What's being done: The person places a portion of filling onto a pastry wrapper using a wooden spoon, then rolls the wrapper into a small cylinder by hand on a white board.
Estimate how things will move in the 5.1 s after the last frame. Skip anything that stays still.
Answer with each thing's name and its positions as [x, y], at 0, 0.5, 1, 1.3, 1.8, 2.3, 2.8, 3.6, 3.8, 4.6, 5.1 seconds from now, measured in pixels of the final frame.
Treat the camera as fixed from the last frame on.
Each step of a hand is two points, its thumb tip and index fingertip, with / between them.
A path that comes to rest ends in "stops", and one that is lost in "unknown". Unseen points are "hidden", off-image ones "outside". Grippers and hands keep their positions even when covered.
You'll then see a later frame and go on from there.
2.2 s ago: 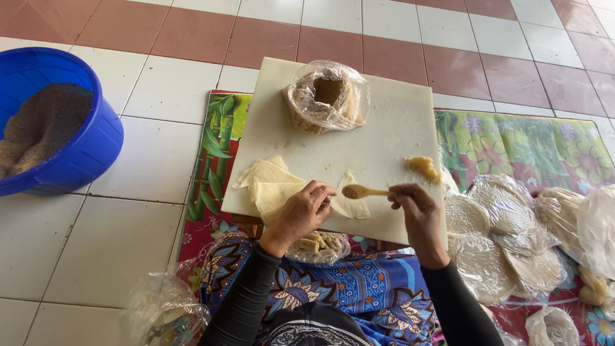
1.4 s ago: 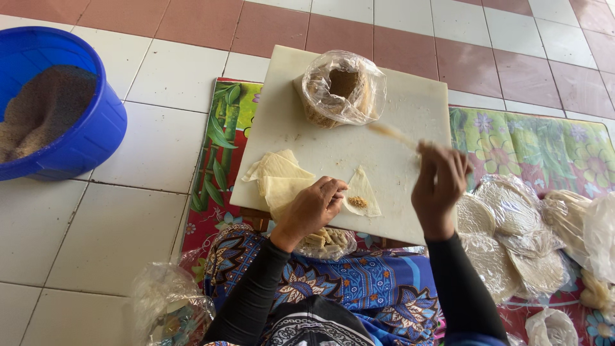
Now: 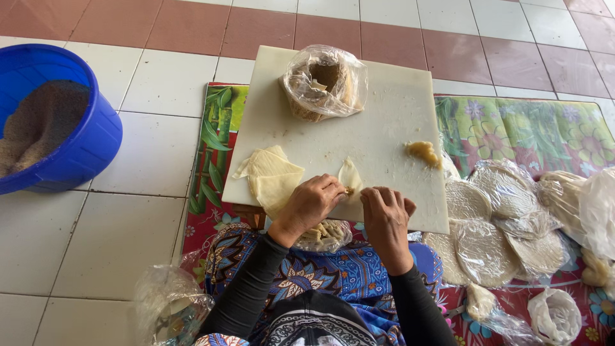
triangular pastry wrapper: [350, 183] [349, 181] [351, 179] [350, 176] [348, 176] [348, 174] [349, 172] stops
left hand: [343, 197]/[342, 191] [344, 192]/[344, 180] [344, 195]/[343, 187] [345, 195]/[345, 185] [346, 198]/[343, 188] [340, 190]/[344, 182] [342, 181]/[341, 176] [340, 182]/[341, 176] [338, 179]/[337, 175] [343, 178]/[338, 169] [343, 177]/[340, 173]
right hand: [364, 199]/[364, 193] [364, 190]/[362, 180] [356, 197]/[359, 186] [354, 200]/[349, 193] [356, 198]/[350, 188] [355, 188]/[352, 184] [353, 192]/[348, 188] [350, 186]/[350, 182] [350, 186]/[349, 179] [351, 181]/[350, 179] [351, 180]/[349, 175]

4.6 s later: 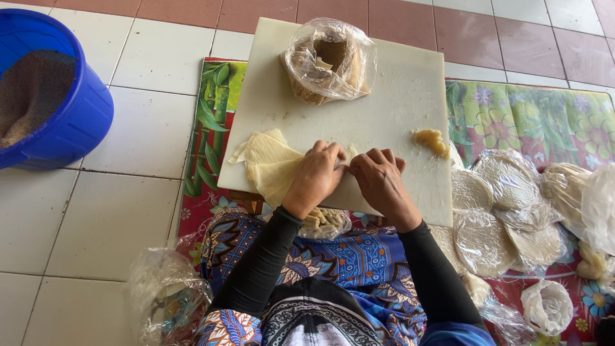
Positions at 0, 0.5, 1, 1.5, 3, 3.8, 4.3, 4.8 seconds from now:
triangular pastry wrapper: [350, 158] [349, 156] [348, 155] [348, 154] [342, 200] hidden hidden hidden
triangular pastry wrapper: hidden hidden hidden hidden hidden hidden [256, 153] [243, 132]
thin stack of pastry wrappers: [274, 178] [274, 178] [274, 178] [274, 178] [277, 178] [275, 165] [257, 157] [247, 137]
left hand: [345, 166]/[340, 157] [345, 165]/[342, 161] [342, 161]/[340, 154] [343, 155]/[339, 152] [267, 169]/[261, 154] [264, 158]/[262, 151] [244, 132]/[235, 135] [214, 110]/[212, 109]
right hand: [353, 170]/[352, 168] [354, 168]/[351, 164] [352, 165]/[350, 162] [360, 166]/[353, 155] [358, 214]/[352, 203] [327, 235]/[322, 224] [340, 240]/[335, 229] [343, 241]/[340, 232]

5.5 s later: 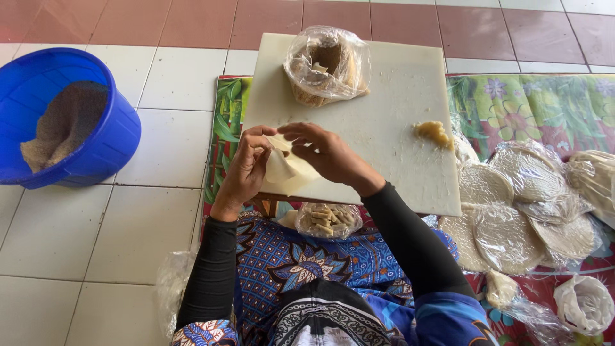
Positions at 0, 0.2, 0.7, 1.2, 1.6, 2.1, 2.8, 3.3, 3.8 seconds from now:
triangular pastry wrapper: [280, 154] [272, 160] [306, 129] [355, 151] [355, 172] [354, 167] stops
thin stack of pastry wrappers: [278, 165] [271, 167] [288, 179] [267, 166] [270, 172] stops
left hand: [272, 149]/[271, 145] [269, 148]/[270, 141] [279, 172]/[280, 156] [307, 177]/[299, 173] [354, 185]/[352, 174] [352, 188]/[345, 173] stops
right hand: [292, 150]/[279, 127] [274, 155]/[260, 126] [315, 126]/[314, 121] [366, 147]/[371, 135] [364, 170]/[366, 163] [440, 146]/[426, 127] [403, 145]/[385, 145] [378, 167]/[352, 157] [379, 158]/[354, 145]

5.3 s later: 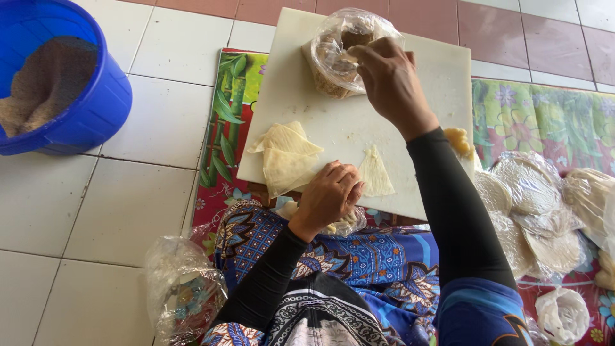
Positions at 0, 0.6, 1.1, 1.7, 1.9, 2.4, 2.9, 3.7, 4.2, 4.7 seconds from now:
wooden spoon: [350, 57] [367, 55] [399, 59] [391, 177] [389, 179] [417, 127] [348, 60] stops
left hand: [362, 185]/[357, 176] [363, 184]/[356, 177] [363, 185]/[358, 177] [353, 196]/[349, 182] [353, 191]/[350, 181] [354, 184]/[351, 180] [359, 183]/[356, 177] [363, 181]/[366, 162] [366, 183]/[368, 161] [366, 184]/[366, 176]
right hand: [360, 65]/[354, 52] [393, 49]/[386, 49] [430, 69]/[421, 64] [425, 182]/[419, 177] [417, 189]/[409, 184] [454, 148]/[447, 145] [364, 66]/[350, 55] [390, 190]/[391, 184] [381, 181]/[383, 172] [377, 191]/[374, 179]

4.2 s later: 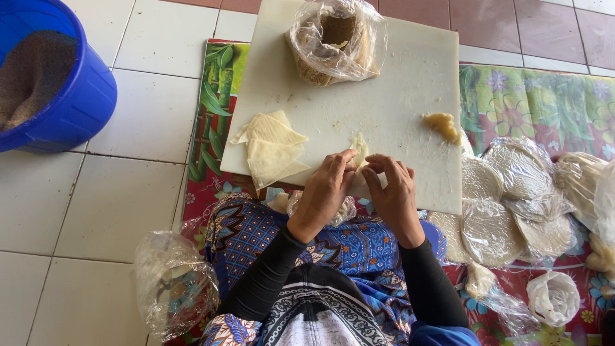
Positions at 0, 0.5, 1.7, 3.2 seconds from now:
left hand: [352, 173]/[353, 151] [352, 174]/[353, 166] [350, 162]/[352, 150] [350, 161]/[352, 155]
right hand: [367, 171]/[369, 161] [364, 181]/[360, 169] [362, 164]/[359, 159] [358, 164]/[356, 159]

